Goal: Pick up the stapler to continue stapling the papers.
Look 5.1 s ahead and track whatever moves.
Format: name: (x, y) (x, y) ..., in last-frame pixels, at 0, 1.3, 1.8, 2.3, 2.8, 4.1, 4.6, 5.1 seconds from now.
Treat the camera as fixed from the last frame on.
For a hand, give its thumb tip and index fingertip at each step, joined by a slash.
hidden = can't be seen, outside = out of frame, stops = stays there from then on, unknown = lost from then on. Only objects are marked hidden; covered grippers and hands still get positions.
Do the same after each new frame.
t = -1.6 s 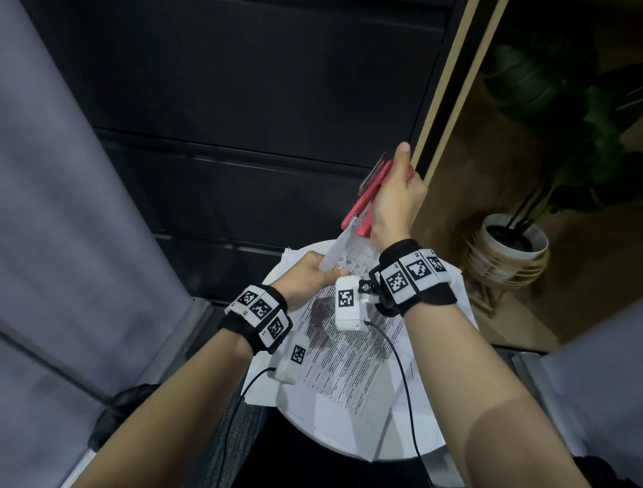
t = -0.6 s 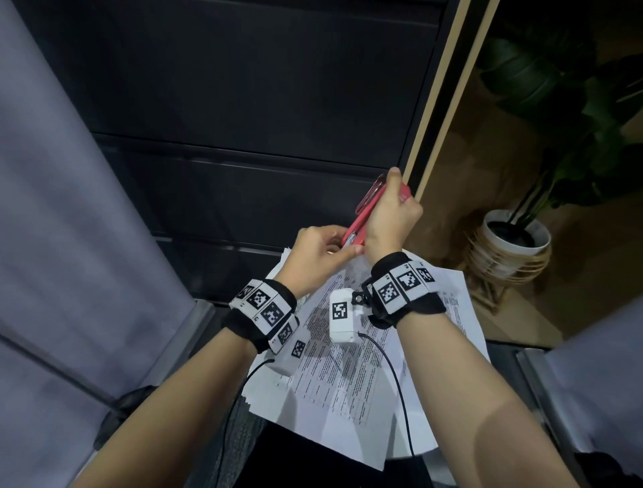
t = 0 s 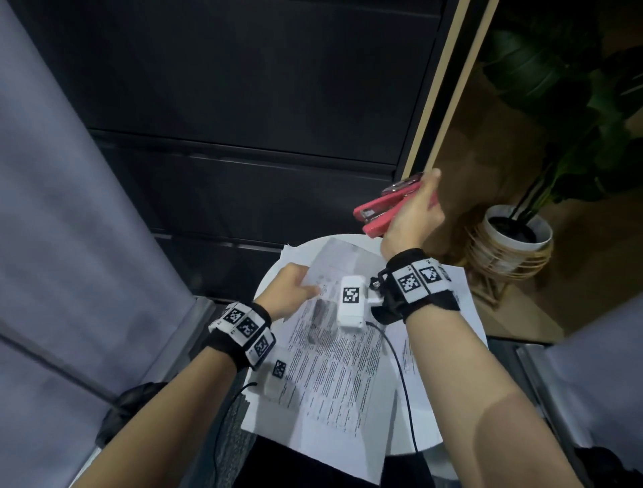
red stapler: (390, 205) (467, 336) (428, 336) (423, 338) (423, 339) (373, 260) (384, 263) (413, 239)
set of printed sheets: (329, 354) (454, 314) (436, 312) stops
set of printed sheets: hidden (335, 313) (335, 313) (335, 317) (332, 319) (326, 231) (336, 237) (332, 267)
left hand: (316, 287)/(318, 293) (383, 317)/(374, 309) (308, 306)/(272, 284) (299, 309)/(276, 290) (294, 307)/(275, 287) (292, 219)/(289, 215) (302, 208)/(286, 210) (297, 207)/(307, 214)
right hand: (434, 171)/(413, 183) (486, 284)/(479, 318) (427, 313)/(428, 320) (429, 315)/(432, 319) (428, 316)/(426, 322) (366, 223)/(366, 249) (379, 219)/(379, 247) (436, 196)/(424, 212)

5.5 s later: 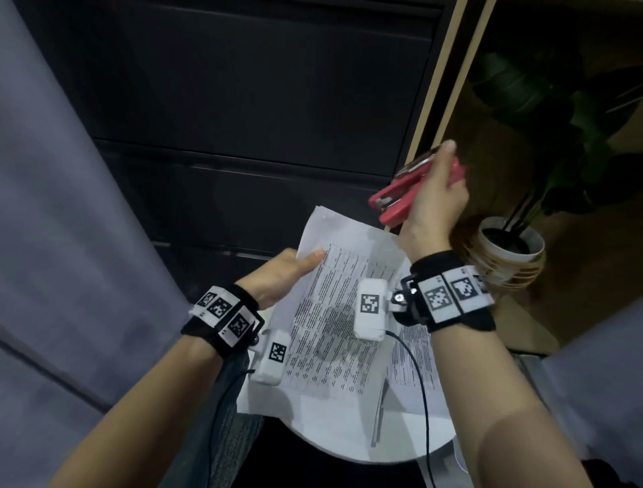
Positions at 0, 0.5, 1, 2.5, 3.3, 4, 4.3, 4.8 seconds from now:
red stapler: (407, 191) (356, 215) (355, 220) (438, 329) (415, 340) (410, 343) (410, 345) (356, 287)
set of printed sheets: (334, 322) (322, 360) (326, 368) (397, 302) (429, 317) stops
set of printed sheets: (310, 352) (310, 352) (310, 352) (310, 352) (310, 352) (325, 335) (322, 333) (315, 277)
left hand: (328, 245)/(318, 264) (333, 264)/(325, 276) (348, 282)/(345, 308) (355, 310)/(351, 294) (310, 320)/(258, 284) (302, 328)/(273, 312) (290, 320)/(281, 315) (296, 254)/(287, 250)
right hand: (447, 143)/(427, 160) (371, 171)/(364, 197) (373, 179)/(359, 197) (446, 291)/(440, 307) (425, 302)/(424, 319) (422, 307)/(420, 328) (420, 309)/(419, 329) (359, 243)/(350, 266)

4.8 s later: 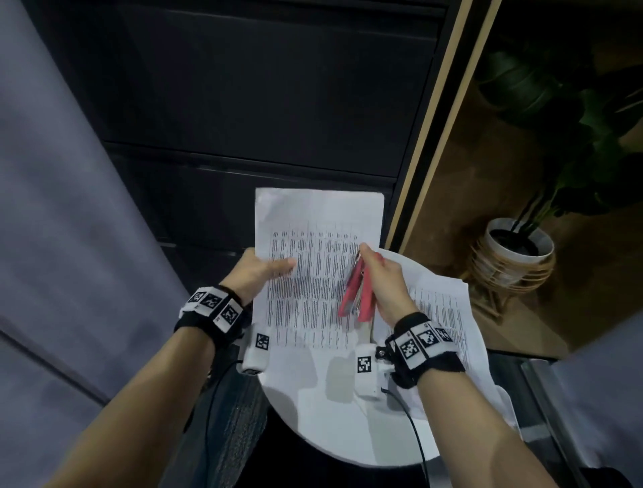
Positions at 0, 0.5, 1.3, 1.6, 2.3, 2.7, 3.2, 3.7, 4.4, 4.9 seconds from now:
red stapler: (359, 288) (358, 274) (360, 238) (343, 233) (353, 236) (380, 242) (362, 315) (459, 321) (459, 346) (402, 312)
set of printed sheets: (314, 277) (316, 254) (302, 359) (306, 373) (311, 385) (292, 383) (308, 310) (418, 315) (422, 335) (433, 323)
left hand: (298, 255)/(289, 250) (297, 223)/(283, 217) (311, 289)/(317, 289) (324, 296)/(324, 296) (334, 308)/(331, 312) (279, 314)/(279, 317) (278, 271)/(280, 263) (377, 303)/(374, 291) (395, 337)/(384, 322) (318, 336)/(285, 293)
right hand: (361, 243)/(352, 267) (363, 230)/(368, 255) (386, 200)/(370, 220) (368, 192)/(350, 214) (375, 196)/(361, 214) (419, 208)/(400, 221) (363, 270)/(355, 295) (472, 276)/(467, 300) (468, 304)/(465, 331) (404, 283)/(399, 293)

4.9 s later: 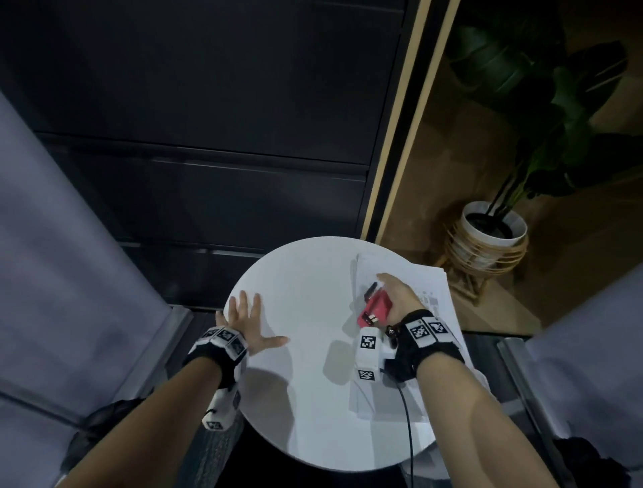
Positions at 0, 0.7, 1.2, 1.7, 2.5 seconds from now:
red stapler: (375, 307) (296, 280) stops
set of printed sheets: (412, 312) (412, 312) (396, 331) (383, 331) (363, 321)
stack of printed papers: (412, 327) (412, 327) (397, 338) (383, 339) (364, 324)
left hand: (289, 338)/(253, 293) (278, 339)/(248, 294) (337, 322)/(311, 304) (358, 367)/(342, 318) (343, 336)/(346, 307)
right hand: (377, 277)/(372, 287) (299, 259)/(303, 265) (437, 328)/(451, 330) (406, 344)/(417, 335) (380, 339)/(396, 318)

